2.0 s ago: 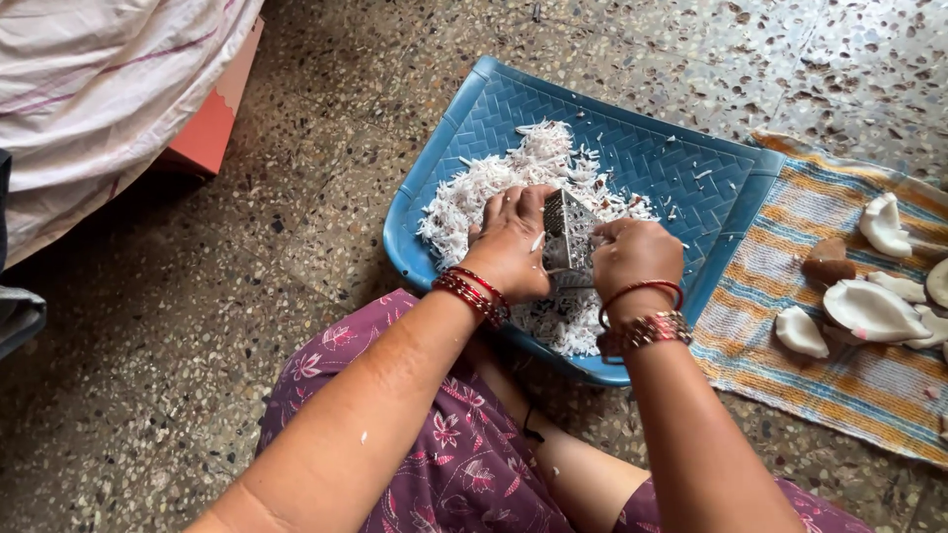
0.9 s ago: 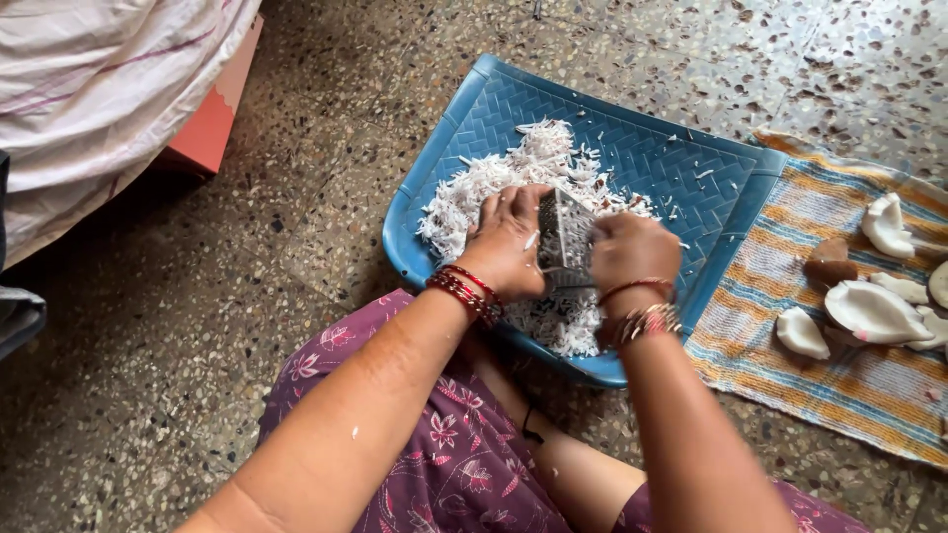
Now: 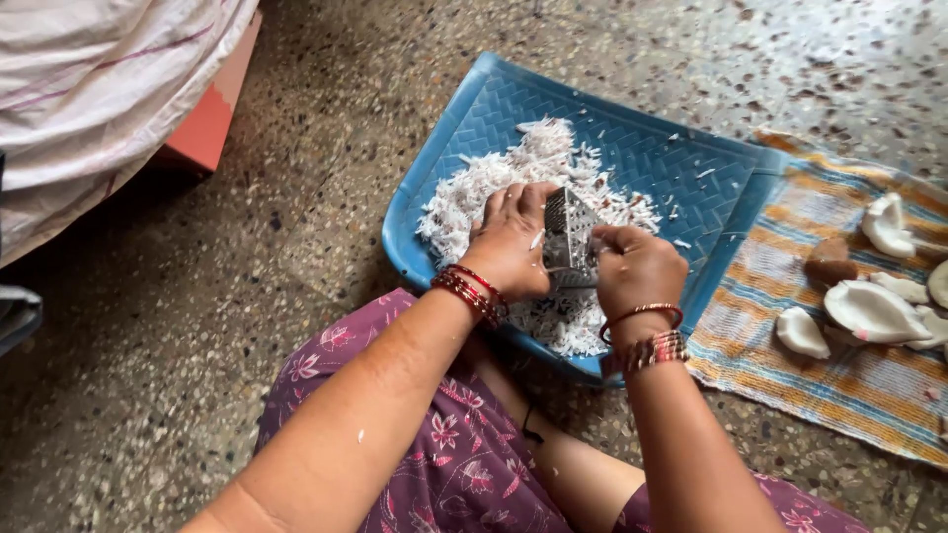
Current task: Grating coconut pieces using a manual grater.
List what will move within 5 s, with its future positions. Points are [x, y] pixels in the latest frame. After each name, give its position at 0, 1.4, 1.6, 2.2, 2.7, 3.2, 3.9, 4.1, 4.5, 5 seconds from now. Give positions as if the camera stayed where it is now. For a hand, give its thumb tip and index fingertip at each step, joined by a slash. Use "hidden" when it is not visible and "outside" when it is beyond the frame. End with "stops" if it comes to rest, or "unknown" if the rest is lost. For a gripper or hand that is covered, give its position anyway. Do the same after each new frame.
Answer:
small coconut chunk: [595, 243] [584, 265] [599, 260] [599, 249] [604, 243] [581, 226] [602, 247] [600, 252] [602, 263] [584, 260]
right hand: [605, 240]/[599, 232] [589, 257]/[590, 250] [603, 256]/[601, 251] [606, 244]/[601, 240] [615, 239]/[610, 235] [585, 220]/[584, 212] [619, 249]/[605, 241] [597, 246]/[603, 243] [606, 259]/[604, 254] [586, 251]/[588, 247]

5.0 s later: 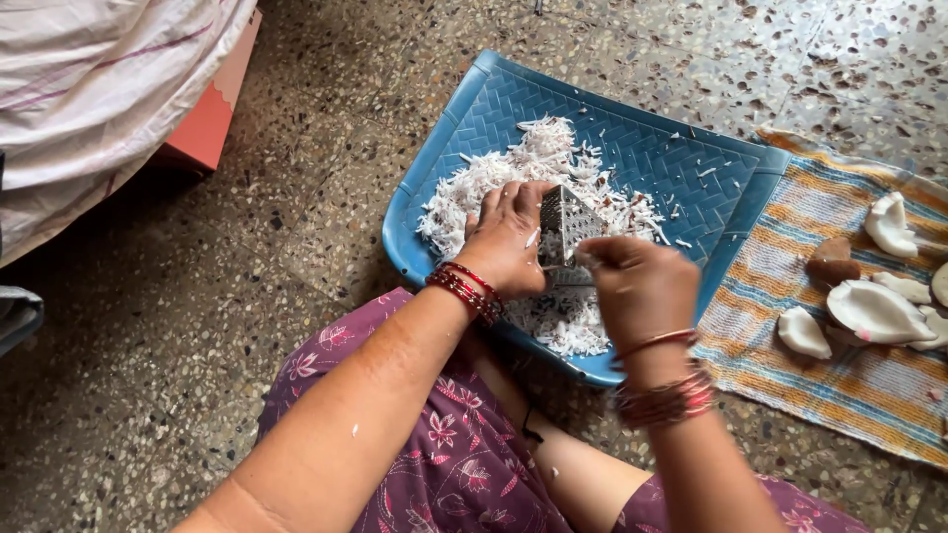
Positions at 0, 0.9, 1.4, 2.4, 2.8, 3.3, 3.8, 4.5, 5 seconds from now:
small coconut chunk: [582, 258] [582, 255] [587, 259] [597, 259] [589, 257] [595, 267] [603, 268] [703, 294] hidden
left hand: [539, 268]/[550, 187] [536, 267]/[547, 189] [546, 272]/[550, 187] [540, 268]/[552, 190] [544, 269]/[552, 188] [541, 269]/[553, 188] [545, 269]/[552, 187] [540, 257]/[548, 167] [553, 270]/[569, 178]
right hand: [584, 249]/[586, 245] [592, 252]/[589, 238] [589, 253]/[594, 248] [596, 250]/[604, 250] [596, 248]/[598, 250] [596, 255]/[604, 257] [607, 256]/[614, 262] [705, 289]/[700, 286] unknown

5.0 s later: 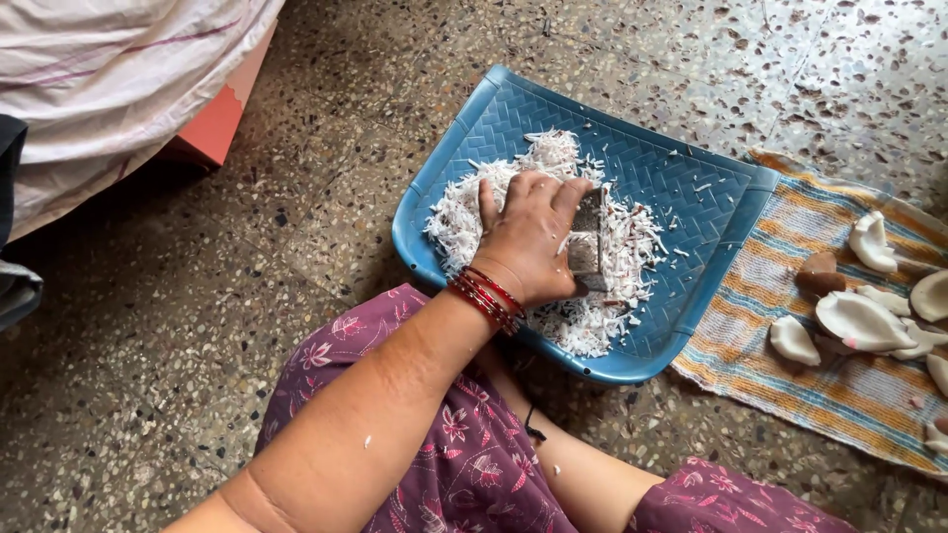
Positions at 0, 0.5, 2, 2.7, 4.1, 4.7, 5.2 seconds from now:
long coconut slice: hidden hidden hidden [859, 291] [600, 252] [598, 249] [592, 230]
squarish curved coconut piece: [871, 241] [893, 224] [877, 249] stops
left hand: [564, 274]/[586, 185] [559, 277]/[594, 186] [561, 281]/[596, 194] [561, 277]/[592, 193] [541, 275]/[569, 194] [539, 273]/[556, 193] [539, 280]/[552, 199]

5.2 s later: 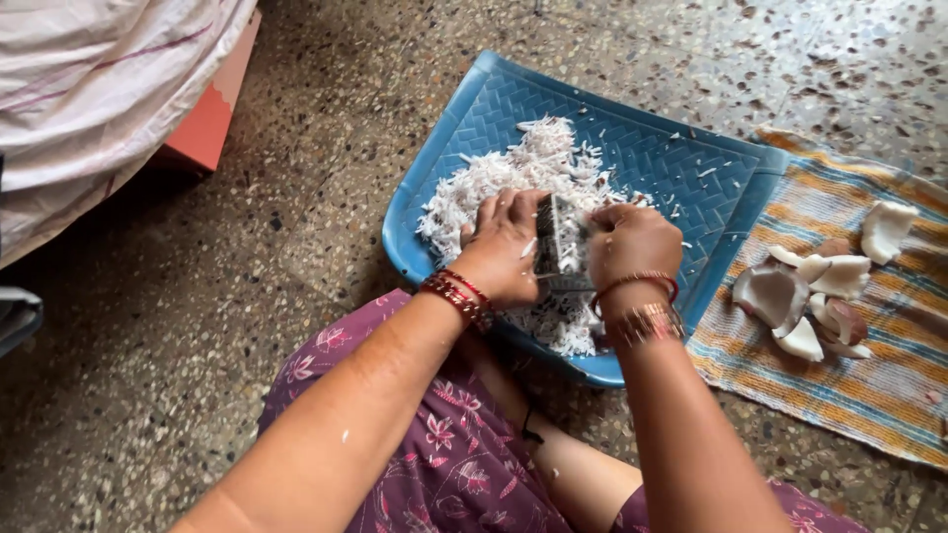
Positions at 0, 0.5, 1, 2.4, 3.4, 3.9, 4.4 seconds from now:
long coconut slice: [587, 225] [556, 218] [588, 227] [595, 251] [609, 276] [593, 262] [604, 272]
right hand: [593, 219]/[594, 216] [586, 219]/[577, 211] [593, 226]/[589, 220] [589, 244]/[593, 239] [607, 269]/[608, 261] [595, 257]/[598, 251] [602, 260]/[606, 254]

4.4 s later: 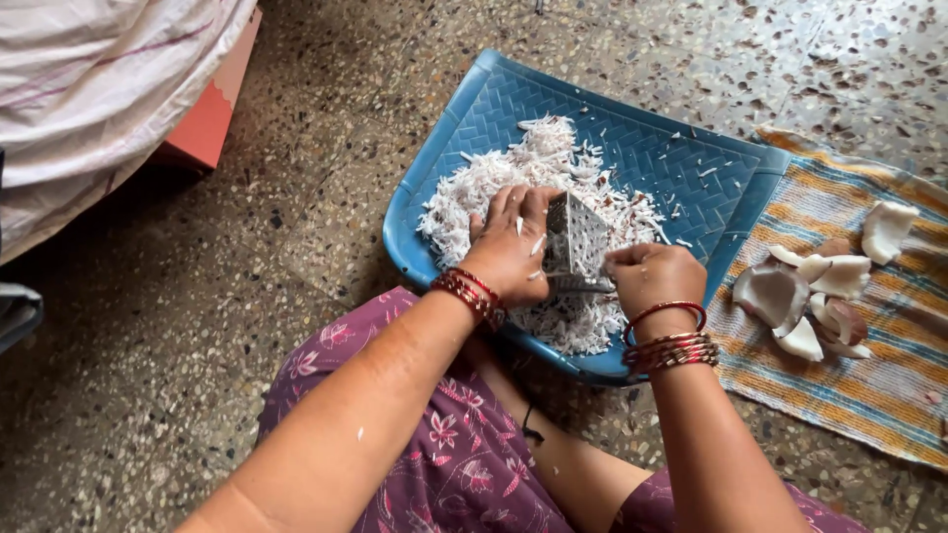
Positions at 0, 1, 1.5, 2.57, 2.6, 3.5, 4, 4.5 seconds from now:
white coconut wedge: [798, 339] [798, 339] [798, 339] [816, 329] [833, 326] [617, 283] [588, 251] [601, 234]
right hand: [605, 259]/[609, 254] [602, 257]/[605, 251] [602, 259]/[603, 253] [802, 340]/[846, 342] [816, 336]/[850, 340] [614, 273]/[619, 269] [612, 267]/[597, 241] [603, 229]/[600, 219]

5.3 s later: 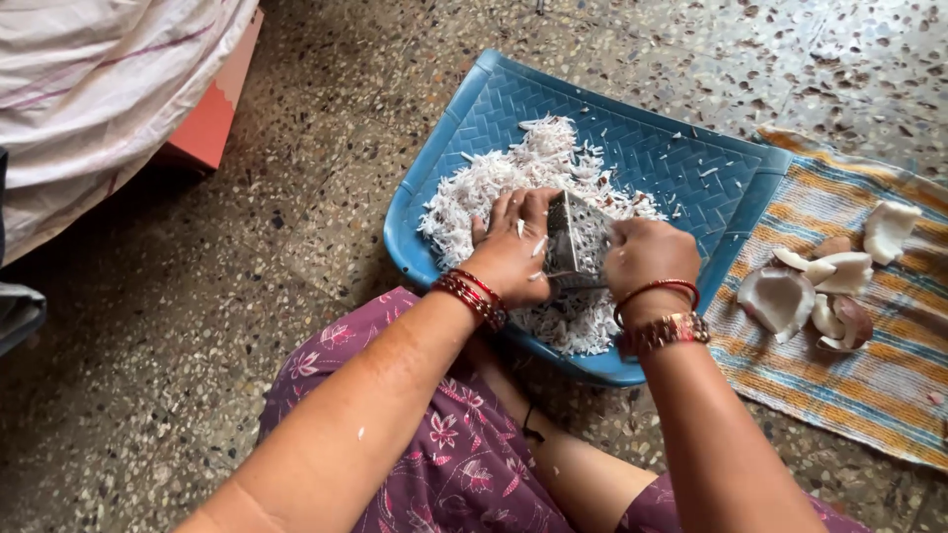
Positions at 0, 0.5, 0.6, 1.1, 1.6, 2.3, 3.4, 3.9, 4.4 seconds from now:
white coconut wedge: [612, 240] [611, 240] [604, 229] [619, 244] [611, 257] [603, 269] [613, 245] [617, 238] [596, 229]
right hand: [611, 233]/[606, 223] [611, 231]/[609, 223] [602, 224]/[600, 215] [622, 241]/[614, 226] [608, 249]/[606, 243] [608, 266]/[600, 259] [605, 236]/[607, 231] [622, 234]/[615, 228] [615, 230]/[604, 219]

